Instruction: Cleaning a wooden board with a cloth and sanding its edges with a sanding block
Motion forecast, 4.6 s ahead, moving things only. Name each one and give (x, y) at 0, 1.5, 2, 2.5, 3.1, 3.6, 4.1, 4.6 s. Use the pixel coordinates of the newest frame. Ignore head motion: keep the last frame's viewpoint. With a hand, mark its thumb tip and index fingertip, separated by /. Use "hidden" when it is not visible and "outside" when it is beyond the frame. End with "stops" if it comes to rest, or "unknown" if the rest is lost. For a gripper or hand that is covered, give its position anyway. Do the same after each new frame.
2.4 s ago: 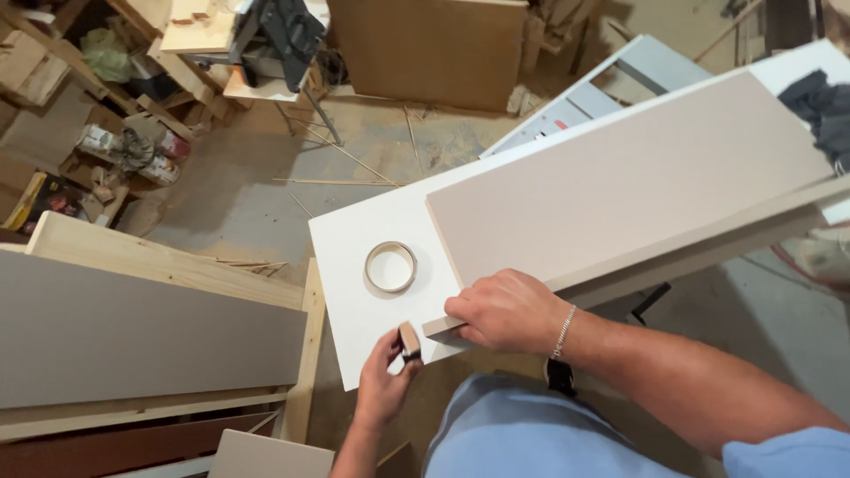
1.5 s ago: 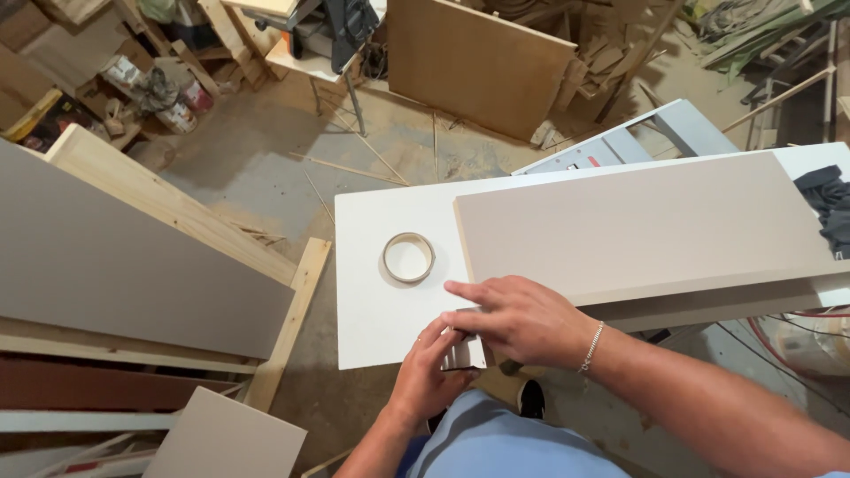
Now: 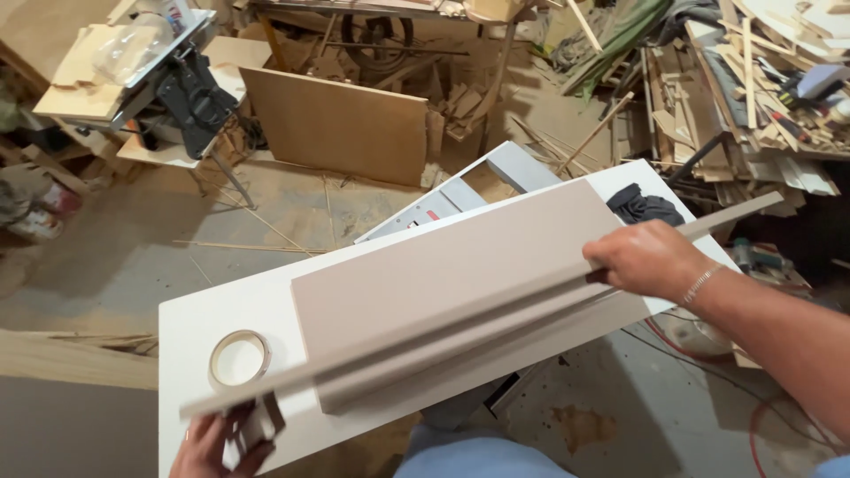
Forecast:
sanding block: (256, 422) outside outside outside (474, 422) (562, 373) (692, 312) (683, 316)
beige wooden board: (485, 311) (477, 322) (475, 321) (459, 318) stops
left hand: (268, 435)/(247, 391) outside/(266, 474) outside outside/(403, 450) (476, 430)/(470, 414) (544, 377)/(531, 351) (515, 329)/(516, 290) (514, 328)/(516, 289)
right hand: (598, 275)/(610, 265) (542, 358)/(514, 349) (528, 394)/(504, 358) outside (480, 451)/(493, 440) (576, 387)/(588, 358) (681, 324)/(700, 314) (664, 332)/(682, 321)

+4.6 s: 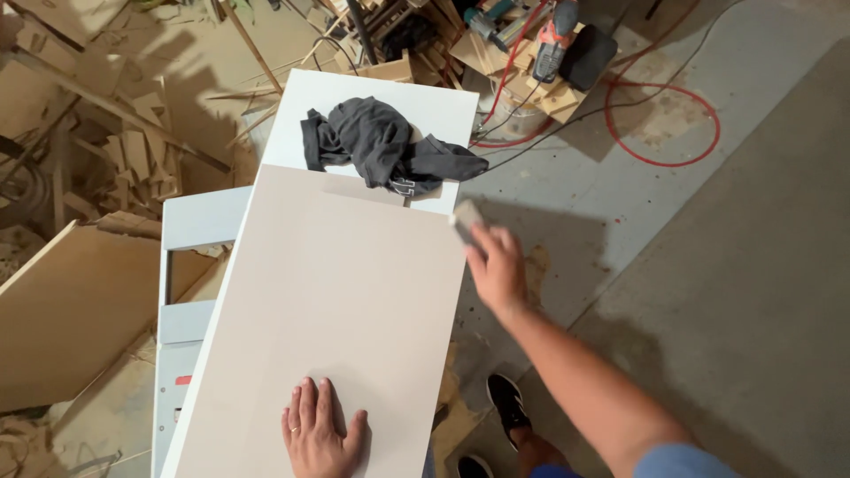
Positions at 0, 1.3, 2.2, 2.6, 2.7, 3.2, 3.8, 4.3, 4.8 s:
sanding block: (467, 223) (459, 296) (443, 331) (458, 259) (442, 352) (457, 266) (461, 267) (446, 302) outside
right hand: (470, 255)/(471, 229) (458, 310)/(466, 291) (456, 345)/(447, 322) (465, 288)/(466, 255) (448, 375)/(448, 337) (461, 282)/(470, 274) (460, 289)/(471, 285) (440, 309)/(462, 310) outside

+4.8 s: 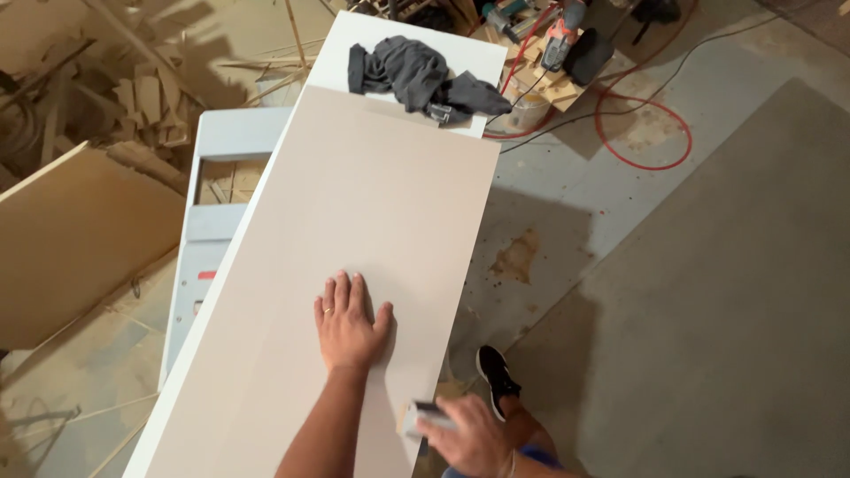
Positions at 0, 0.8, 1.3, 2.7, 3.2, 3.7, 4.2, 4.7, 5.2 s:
sanding block: (428, 418) (425, 427) outside outside outside outside (448, 326) (458, 290) outside
left hand: (385, 310)/(356, 278) (343, 455)/(292, 410) (344, 471)/(290, 421) outside/(298, 440) outside/(301, 436) outside/(299, 431) outside/(296, 427) stops
right hand: (425, 419)/(421, 405) (418, 442)/(416, 414) outside outside outside outside (448, 360)/(455, 328) (465, 305)/(463, 294) outside

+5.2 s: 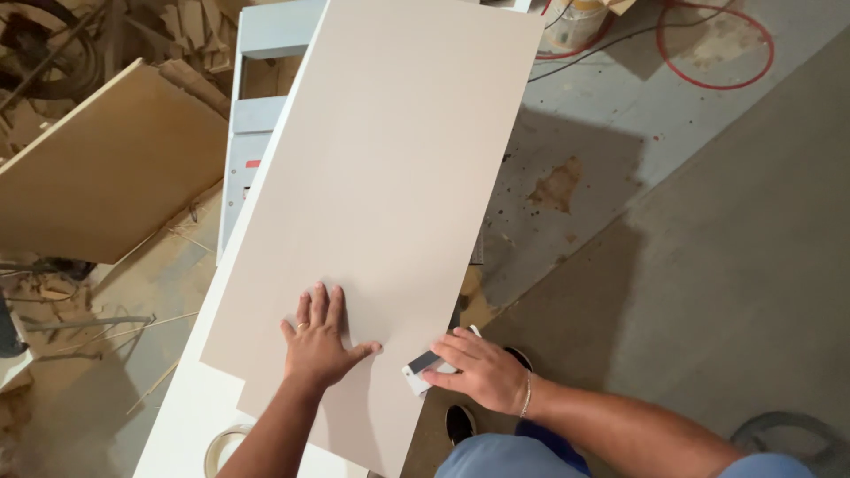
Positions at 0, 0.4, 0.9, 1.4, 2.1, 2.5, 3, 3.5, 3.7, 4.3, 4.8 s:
sanding block: (433, 362) (436, 359) (434, 398) (459, 321) (516, 113) (491, 211) (500, 167) (522, 79) (544, 21) (550, 4) (547, 27)
left hand: (379, 345)/(335, 289) (381, 351)/(339, 294) (385, 356)/(342, 299) (388, 345)/(338, 292) (417, 261)/(366, 222) (419, 262)/(367, 221) (445, 215)/(391, 176) (460, 209)/(408, 162) (457, 214)/(407, 164) (459, 202)/(410, 156) (456, 204)/(416, 171)
right hand: (436, 362)/(421, 361) (426, 371)/(429, 353) (423, 420)/(425, 398) (459, 334)/(460, 311) (513, 141)/(517, 114) (484, 225)/(491, 194) (499, 181)/(504, 145) (527, 94)/(529, 61) (541, 50)/(544, 19) (548, 16)/(540, 13) (552, 36)/(549, 32)

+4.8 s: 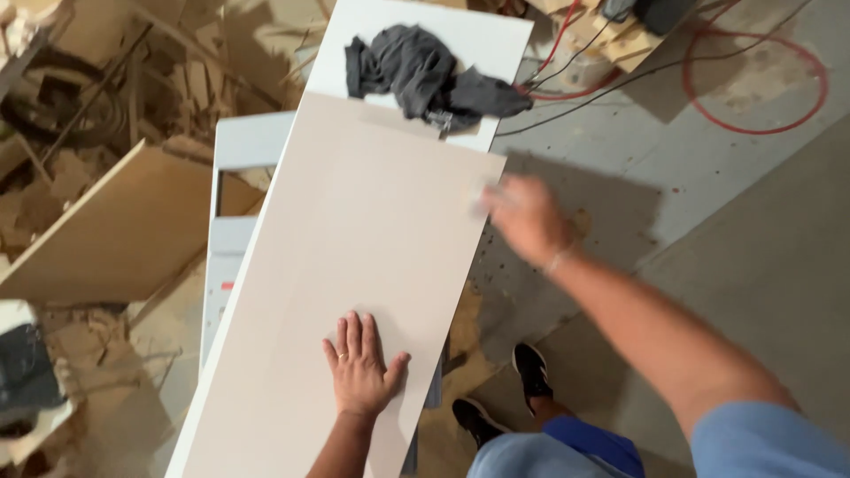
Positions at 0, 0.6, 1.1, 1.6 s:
sanding block: (489, 200) (421, 390) outside outside
left hand: (404, 355)/(367, 316) outside/(270, 455) outside/(275, 466) outside
right hand: (495, 209)/(491, 207) (419, 400)/(420, 402) outside outside

